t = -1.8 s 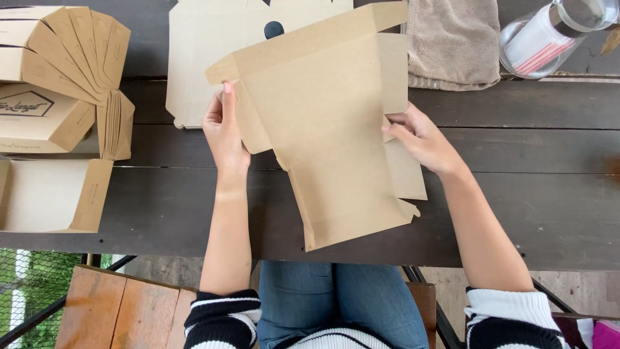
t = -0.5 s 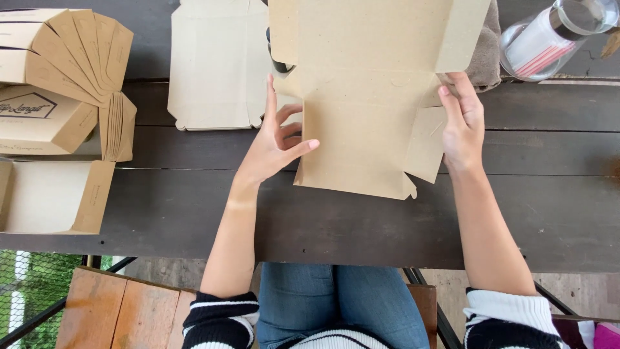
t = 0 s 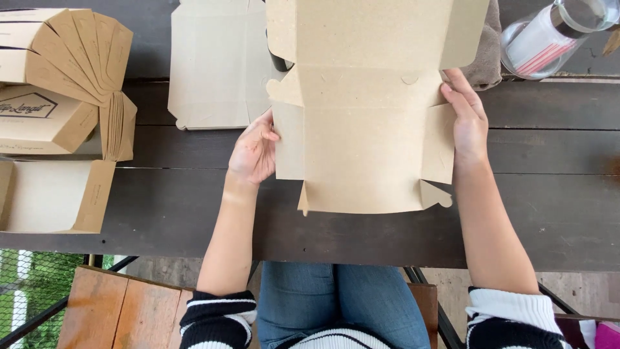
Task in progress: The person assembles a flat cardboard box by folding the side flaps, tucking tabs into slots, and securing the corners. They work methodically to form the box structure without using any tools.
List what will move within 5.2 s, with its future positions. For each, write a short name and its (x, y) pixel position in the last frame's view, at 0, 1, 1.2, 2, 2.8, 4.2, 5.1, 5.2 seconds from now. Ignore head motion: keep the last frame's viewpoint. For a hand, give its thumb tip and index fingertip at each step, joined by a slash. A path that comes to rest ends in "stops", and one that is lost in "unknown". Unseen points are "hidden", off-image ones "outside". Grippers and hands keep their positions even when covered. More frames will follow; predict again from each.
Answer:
brown cardboard takeout box: (368, 92) (395, 69) (401, 68) (370, 77) (324, 154) (282, 199) (329, 215) (325, 224)
left hand: (276, 135)/(289, 101) (285, 116)/(295, 96) (326, 148)/(326, 102) (351, 241)/(370, 197) (299, 61)/(298, 5) (345, 172)/(335, 171) (339, 217)/(333, 225) (339, 228)/(332, 237)
right hand: (454, 89)/(451, 66) (483, 80)/(498, 60) (486, 93)/(511, 70) (452, 95)/(466, 67) (396, 142)/(418, 154) (362, 172)/(365, 176) (354, 239)/(370, 237) (350, 253)/(365, 251)

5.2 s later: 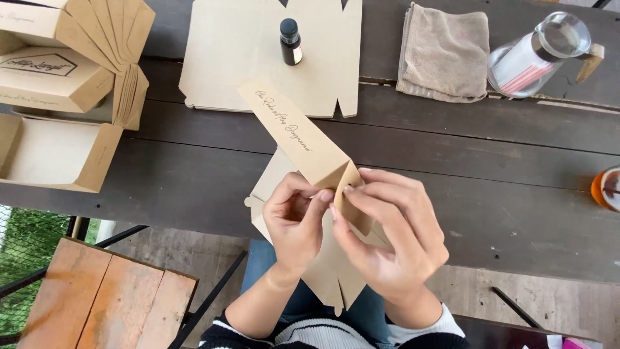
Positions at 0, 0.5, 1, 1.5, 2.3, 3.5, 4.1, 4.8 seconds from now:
brown cardboard takeout box: (318, 179) (294, 192) (291, 185) (289, 179) (282, 173) (279, 170) (279, 170) (315, 185)
left hand: (329, 191)/(322, 198) (326, 193)/(318, 190) (336, 190)/(323, 194) (337, 186)/(327, 185) (323, 189)/(322, 177) (327, 168)/(314, 175) (351, 177)/(322, 169) (246, 146)/(243, 140)
right hand: (338, 198)/(351, 196) (339, 191)/(339, 195) (349, 184)/(349, 188) (346, 180)/(346, 182) (336, 186)/(342, 179) (322, 183)/(346, 163) (334, 175)/(364, 150) (388, 126)/(399, 95)

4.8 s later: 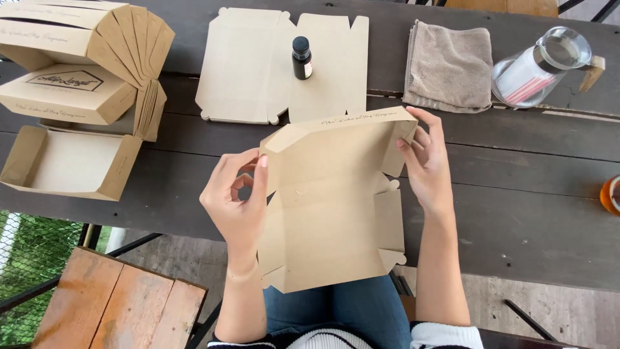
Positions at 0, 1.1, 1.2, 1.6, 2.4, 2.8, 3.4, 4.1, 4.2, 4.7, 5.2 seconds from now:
brown cardboard takeout box: (329, 194) (368, 199) (377, 199) (394, 197) (393, 200) (395, 200) (394, 199) (396, 197) (402, 202) (400, 202) (402, 207)
left hand: (265, 157)/(263, 151) (317, 184)/(327, 179) (322, 184)/(330, 177) (339, 184)/(338, 181) (346, 186)/(345, 182) (347, 186)/(346, 184) (344, 185)/(344, 181) (340, 187)/(340, 182) (339, 188)/(339, 184) (346, 189)/(347, 186) (346, 187)/(348, 183)
right hand: (399, 138)/(409, 109) (354, 182)/(366, 186) (353, 183)/(363, 188) (352, 187)/(356, 183) (349, 190)/(358, 181) (347, 191)/(357, 180) (350, 192)/(358, 182) (350, 190)/(357, 178) (349, 189)/(355, 178) (353, 189)/(359, 177) (347, 180)/(352, 172)

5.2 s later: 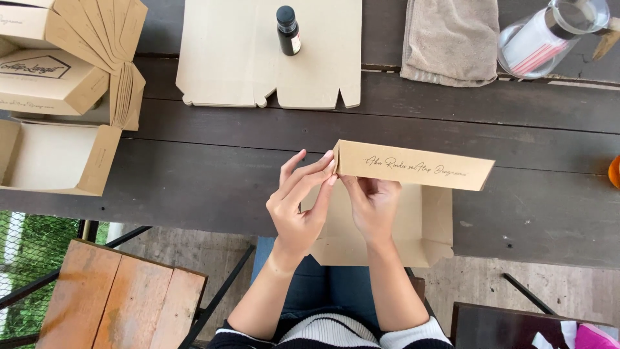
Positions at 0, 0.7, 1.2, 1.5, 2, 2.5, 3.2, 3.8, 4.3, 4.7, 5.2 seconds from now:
brown cardboard takeout box: (397, 194) (382, 199) (333, 171) (349, 133) (341, 146) (334, 133) (376, 145) (362, 120) (330, 115) (333, 112) (338, 105)
left hand: (335, 175)/(337, 170) (296, 164)/(305, 134) (212, 131)/(206, 98) (233, 85)/(223, 57) (315, 106)/(310, 92) (302, 109)/(289, 131) (377, 126)/(328, 137) (372, 122)/(385, 132) (346, 93)/(353, 61) (348, 99)/(360, 71) (346, 101)/(346, 75)
right hand: (338, 166)/(343, 157) (316, 179)/(314, 158) (410, 230)/(400, 220) (478, 155)/(452, 99) (342, 139)/(344, 91) (351, 109)/(354, 85) (367, 95)/(372, 80) (387, 129)/(402, 79) (368, 101)/(359, 69) (387, 99)/(381, 82) (378, 76)/(361, 82)

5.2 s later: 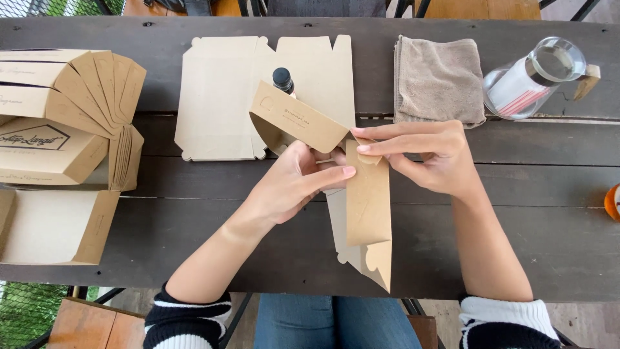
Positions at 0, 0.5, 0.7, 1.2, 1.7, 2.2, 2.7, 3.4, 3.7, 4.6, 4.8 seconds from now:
brown cardboard takeout box: (344, 174) (342, 175) (343, 173) (346, 171) (346, 177) (330, 205) (308, 259) (304, 246) (303, 241) (288, 250) (290, 242)
left hand: (352, 172)/(349, 143) (351, 170)/(352, 141) (351, 172)/(351, 144) (355, 170)/(351, 145) (363, 180)/(361, 146) (350, 210)/(347, 167) (325, 251)/(311, 207) (370, 256)/(350, 208) (361, 241)/(360, 209) (359, 247)/(332, 205) (345, 238)/(329, 202)
right hand: (381, 146)/(365, 154) (391, 146)/(373, 163) (388, 148)/(370, 166) (382, 161)/(370, 162) (384, 169)/(371, 168) (380, 215)/(352, 196) outside/(321, 235) (397, 276)/(360, 249) (403, 274)/(393, 281) (376, 263)/(373, 243) (365, 237)/(365, 229)

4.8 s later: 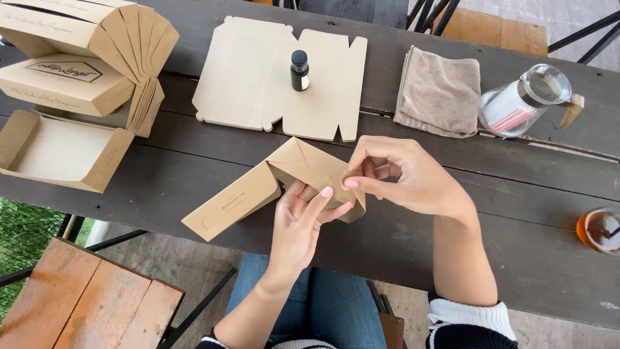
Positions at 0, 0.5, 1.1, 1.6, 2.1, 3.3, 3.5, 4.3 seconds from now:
brown cardboard takeout box: (281, 184) (282, 184) (282, 186) (278, 181) (273, 181) (311, 188) (290, 180) (334, 190)
left hand: (330, 192)/(321, 163) (333, 195)/(330, 169) (336, 197)/(333, 180) (330, 191)/(322, 184) (325, 192)/(311, 160) (356, 219)/(343, 169) (336, 210)/(314, 160) (395, 306)/(412, 225)
right hand: (346, 185)/(347, 180) (340, 180)/(350, 181) (345, 182)/(350, 168) (344, 180)/(344, 175) (353, 213)/(332, 179) (350, 184)/(332, 150) (368, 254)/(331, 164) (401, 128)/(394, 113)

